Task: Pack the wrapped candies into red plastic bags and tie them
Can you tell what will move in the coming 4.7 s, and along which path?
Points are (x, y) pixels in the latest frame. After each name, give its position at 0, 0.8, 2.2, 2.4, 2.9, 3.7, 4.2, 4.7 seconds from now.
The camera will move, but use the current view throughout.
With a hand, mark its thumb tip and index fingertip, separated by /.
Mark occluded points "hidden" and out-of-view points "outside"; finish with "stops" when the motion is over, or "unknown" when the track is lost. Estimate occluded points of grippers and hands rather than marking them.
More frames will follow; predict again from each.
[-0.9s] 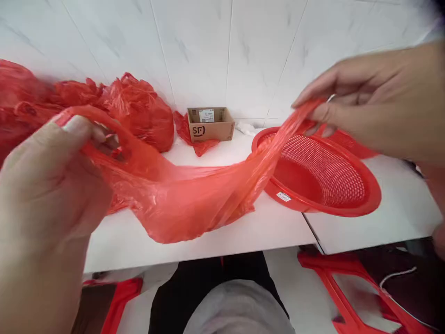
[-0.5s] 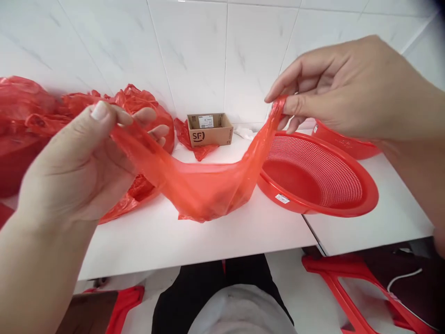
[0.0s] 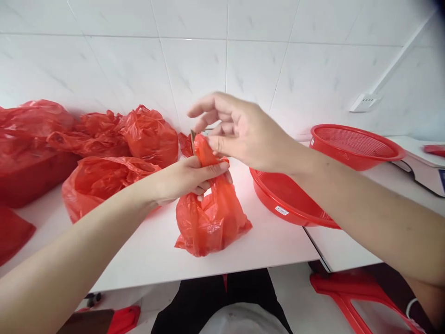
red plastic bag: (211, 219) (203, 212) (204, 216) (204, 219) (207, 221) (209, 230) (207, 233) (208, 237)
left hand: (229, 164)/(224, 180) (213, 176)/(213, 186) (181, 214)/(190, 214) (193, 209)/(197, 210) (184, 206)/(187, 213) (192, 208)/(191, 212) (191, 214)/(186, 222) (181, 250)/(179, 267)
right hand: (211, 143)/(191, 127) (220, 180)/(212, 173) (237, 187)/(232, 197) (221, 195)/(217, 201) (229, 189)/(228, 197) (217, 199)/(219, 203) (219, 200)/(221, 204) (225, 191)/(224, 195)

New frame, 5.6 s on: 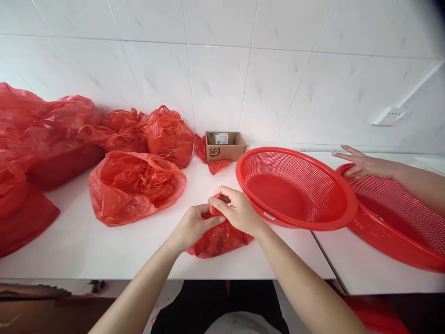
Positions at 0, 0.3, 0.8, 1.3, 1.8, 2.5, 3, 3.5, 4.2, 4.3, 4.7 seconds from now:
red plastic bag: (219, 238) (221, 240) (221, 239) (217, 234) (219, 233) (224, 236) (224, 238) (231, 238) (226, 234) (228, 233) (227, 237)
left hand: (224, 215)/(223, 218) (229, 221)/(231, 225) (220, 212)/(223, 217) (222, 214)/(228, 212) (224, 219)/(220, 218) (216, 217)/(221, 214) (223, 218)/(221, 221) (229, 216)/(236, 217) (226, 228)/(226, 227) (224, 232)/(227, 228) (224, 218)/(228, 218)
right hand: (211, 199)/(216, 208) (210, 201)/(209, 203) (218, 200)/(217, 207) (234, 208)/(237, 210) (229, 219)/(227, 210) (229, 214)/(224, 216) (231, 220)/(230, 217) (237, 203)/(233, 211) (247, 221)/(245, 223) (243, 219)/(237, 212) (230, 223)/(231, 215)

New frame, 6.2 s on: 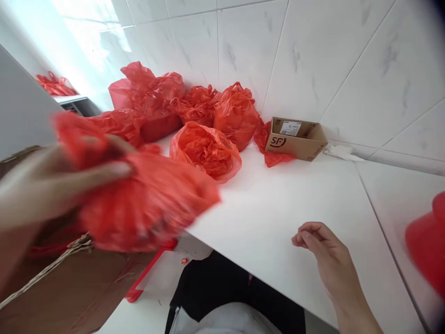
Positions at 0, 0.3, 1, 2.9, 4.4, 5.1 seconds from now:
red plastic bag: hidden hidden hidden (214, 166) (292, 205) (315, 238)
right hand: (302, 230)/(300, 233) (300, 230)/(299, 233) (294, 230)/(294, 232) (217, 169)/(215, 156) (371, 228)/(369, 226) unknown

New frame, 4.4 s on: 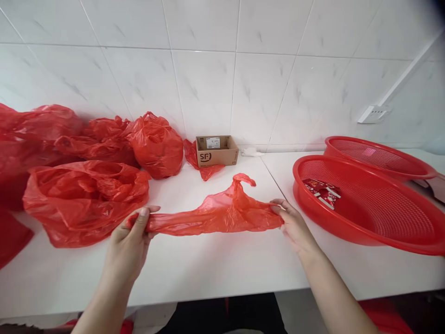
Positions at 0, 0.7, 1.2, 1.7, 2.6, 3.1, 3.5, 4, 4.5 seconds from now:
red plastic bag: (222, 213) (237, 236) (220, 230) (239, 226) (229, 230) (235, 226) (239, 228) (261, 286) (256, 286)
red plastic colander basket: (365, 203) (365, 203) (365, 203) (365, 203) (365, 203) (365, 203) (365, 203) (348, 202) (320, 204)
left hand: (149, 209)/(156, 210) (182, 220)/(188, 203) (154, 207)/(163, 198) (215, 230)/(221, 221) (203, 206)/(206, 205) (198, 226)/(212, 219) (188, 236)/(206, 218) (204, 247)/(220, 231) (206, 242)/(210, 229)
right hand: (272, 205)/(273, 203) (292, 238)/(283, 231) (262, 243)/(242, 223) unknown

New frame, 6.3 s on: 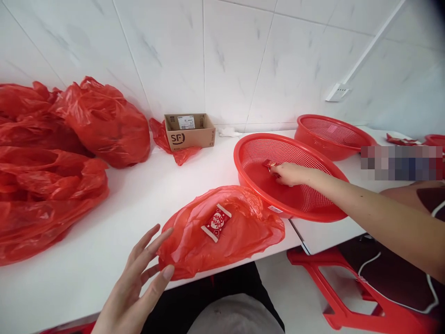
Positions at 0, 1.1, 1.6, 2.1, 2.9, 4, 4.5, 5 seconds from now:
red plastic bag: (222, 232) (220, 233) (218, 237) stops
red candy packet with white round logo: (273, 170) (200, 245) stops
red and gold candy packet: hidden hidden (272, 167) (267, 158) (233, 241) stops
dark red candy packet with oval emblem: hidden hidden hidden (293, 187) (293, 187) (293, 187) (289, 185) (273, 182)
left hand: (171, 259)/(172, 232) (175, 264)/(176, 222) (174, 251)/(171, 220) (170, 257)/(168, 224) (174, 261)/(171, 226) (173, 261)/(171, 230) (169, 261)/(166, 231) (175, 256)/(172, 228)

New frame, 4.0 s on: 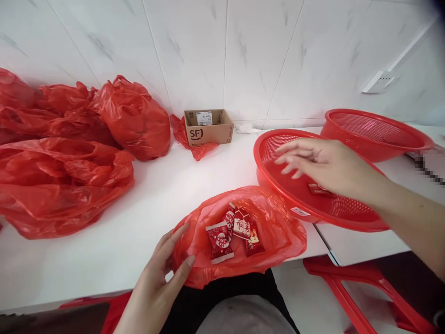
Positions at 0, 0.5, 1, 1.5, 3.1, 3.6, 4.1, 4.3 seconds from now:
red plastic bag: (238, 234) (236, 235) (237, 237) (239, 236) (219, 168) (200, 188) (206, 203) (211, 206)
dark red candy packet with oval emblem: (318, 188) (315, 185) (304, 179) (236, 236) hidden hidden hidden hidden
left hand: (192, 252)/(190, 222) (188, 251)/(185, 222) (194, 248)/(191, 219) (192, 250)/(188, 220) (87, 103)/(122, 107) (85, 72)/(101, 101) (243, 131)/(242, 118) (220, 114)/(228, 146)
right hand: (286, 162)/(275, 155) (312, 188)/(303, 182) (304, 174)/(282, 166) (309, 210)/(297, 191) (315, 85)/(297, 82) (292, 89)/(285, 90) (179, 82)/(188, 66) (206, 106)/(196, 86)

